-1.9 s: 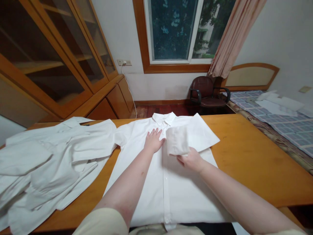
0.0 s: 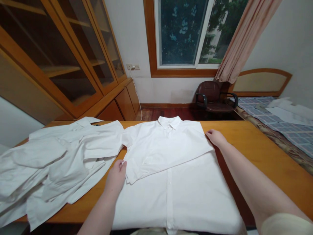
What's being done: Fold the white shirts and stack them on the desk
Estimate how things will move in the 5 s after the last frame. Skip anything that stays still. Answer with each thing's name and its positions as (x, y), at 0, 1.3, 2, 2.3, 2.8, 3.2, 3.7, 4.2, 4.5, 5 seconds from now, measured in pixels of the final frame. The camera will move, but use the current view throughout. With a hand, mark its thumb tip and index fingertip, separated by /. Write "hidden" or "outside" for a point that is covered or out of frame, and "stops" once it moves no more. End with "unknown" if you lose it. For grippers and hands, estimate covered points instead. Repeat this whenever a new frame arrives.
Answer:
left hand: (126, 162)/(126, 165) (125, 162)/(123, 161) (137, 171)/(138, 160) (142, 176)/(142, 161) (142, 176)/(142, 162) (159, 165)/(160, 152) unknown
right hand: (206, 133)/(207, 135) (214, 150)/(212, 149) (211, 147)/(214, 152) (209, 142)/(212, 148) (211, 141)/(214, 142) (175, 155)/(173, 144) (198, 129)/(201, 124) (192, 153)/(195, 144) (212, 152)/(214, 151) (217, 150)/(219, 152)

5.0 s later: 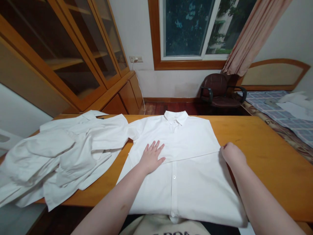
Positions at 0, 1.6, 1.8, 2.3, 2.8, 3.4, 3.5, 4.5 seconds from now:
right hand: (222, 146)/(224, 147) (196, 145)/(196, 137) (196, 145)/(196, 138) (197, 145)/(197, 138) (155, 144)/(160, 140) (196, 134)/(194, 135) (195, 137)/(194, 136) (206, 168)/(208, 175)

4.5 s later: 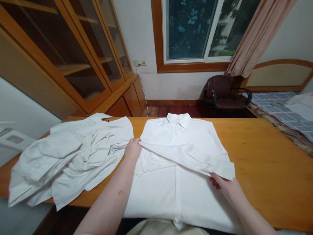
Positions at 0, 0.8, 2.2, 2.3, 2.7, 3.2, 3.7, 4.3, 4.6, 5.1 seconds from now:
left hand: (137, 144)/(140, 140) (143, 127)/(144, 128) (152, 126)/(146, 120) (150, 125)/(144, 120) (149, 130)/(148, 127) (150, 122)/(149, 122) (155, 131)/(154, 124) (139, 144)/(138, 143) stops
right hand: (211, 172)/(213, 178) (228, 159)/(227, 164) (226, 165)/(225, 164) (227, 165)/(226, 164) (239, 172)/(239, 172) (209, 166)/(209, 159) (193, 162)/(192, 150) (192, 162)/(191, 150) (186, 153)/(186, 148) (137, 144)/(136, 137)

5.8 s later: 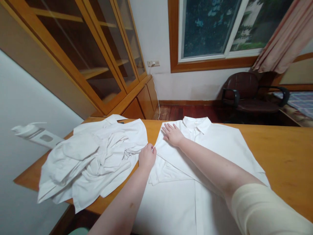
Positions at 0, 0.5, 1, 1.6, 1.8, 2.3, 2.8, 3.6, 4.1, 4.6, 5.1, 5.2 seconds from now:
left hand: (154, 148)/(153, 149) (154, 148)/(155, 145) (192, 162)/(191, 150) (166, 149)/(165, 140) (167, 155)/(166, 145) (151, 182)/(157, 179) (155, 183)/(158, 181) (165, 173)/(167, 167) (175, 161)/(174, 147) (171, 159)/(170, 147) (171, 156)/(170, 145) (171, 154)/(170, 143)
right hand: (164, 138)/(164, 129) (227, 177)/(222, 161) (196, 169)/(195, 154) (230, 191)/(225, 171) (238, 197)/(232, 175) (245, 210)/(239, 185) (244, 208)/(238, 184) (233, 195)/(226, 176) (224, 163)/(228, 151) (237, 165)/(247, 154) (224, 173)/(220, 157) (223, 170)/(219, 155)

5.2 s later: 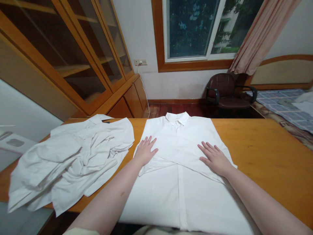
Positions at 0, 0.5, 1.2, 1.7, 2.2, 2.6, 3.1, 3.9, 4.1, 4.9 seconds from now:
white button-up shirt: (180, 161) (179, 161) (179, 162) (178, 155) (179, 154) (179, 158) (180, 166) (180, 168) stops
left hand: (157, 149)/(156, 139) (151, 137)/(150, 131) (149, 118)/(148, 119) (146, 114)/(145, 114) (142, 114)/(142, 113) (138, 128)/(138, 127) (136, 142)/(137, 142) (137, 151)/(138, 147) (140, 137)/(140, 138) (147, 142)/(142, 129)
right hand: (201, 158)/(199, 146) (205, 140)/(205, 136) (205, 117)/(208, 119) (208, 109)/(210, 109) (219, 109)/(219, 109) (227, 123)/(227, 122) (231, 146)/(230, 145) (225, 156)/(224, 157) (224, 156)/(225, 160) (220, 162)/(221, 156)

